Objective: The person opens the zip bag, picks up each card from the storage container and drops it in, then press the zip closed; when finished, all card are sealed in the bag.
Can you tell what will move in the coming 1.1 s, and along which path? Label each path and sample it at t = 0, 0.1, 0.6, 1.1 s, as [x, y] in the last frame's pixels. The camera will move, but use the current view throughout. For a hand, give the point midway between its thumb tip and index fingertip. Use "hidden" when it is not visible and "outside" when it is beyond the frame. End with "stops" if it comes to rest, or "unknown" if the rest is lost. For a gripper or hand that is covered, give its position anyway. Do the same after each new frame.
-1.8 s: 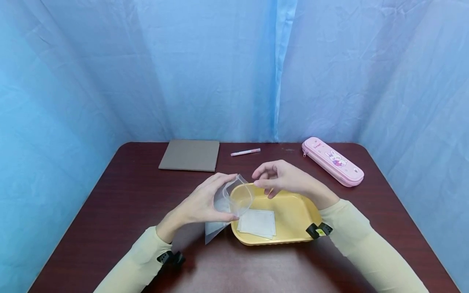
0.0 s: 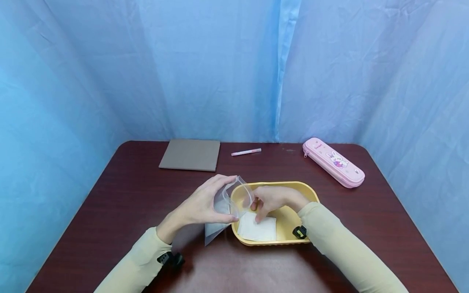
white card: [257, 226] [258, 226] [258, 224] [257, 214]

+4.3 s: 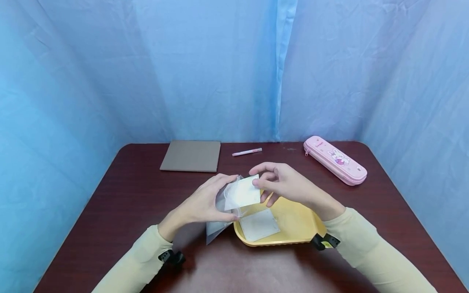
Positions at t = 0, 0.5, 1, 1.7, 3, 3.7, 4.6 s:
white card: [259, 225] [259, 225] [259, 225] [259, 225] [258, 225] [260, 232] [268, 235]
right hand: [255, 180] [253, 183] [253, 182] [256, 178] [263, 213] [264, 221] [262, 219]

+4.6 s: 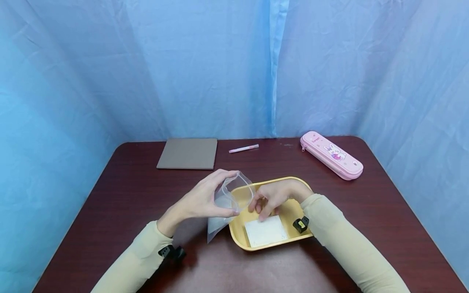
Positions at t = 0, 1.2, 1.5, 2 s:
white card: [265, 231] [258, 216] [259, 212] [264, 196]
left hand: [242, 192] [242, 191] [241, 190] [232, 185]
right hand: [259, 216] [261, 207] [263, 203] [279, 191]

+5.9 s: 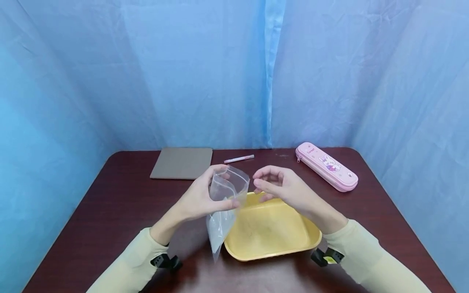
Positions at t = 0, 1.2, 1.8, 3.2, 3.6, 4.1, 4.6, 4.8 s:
clear plastic zip bag: [224, 210] [223, 216] [243, 218] [249, 210] [248, 208] stops
right hand: [257, 181] [254, 187] [262, 186] [266, 181] [267, 181] [266, 181] stops

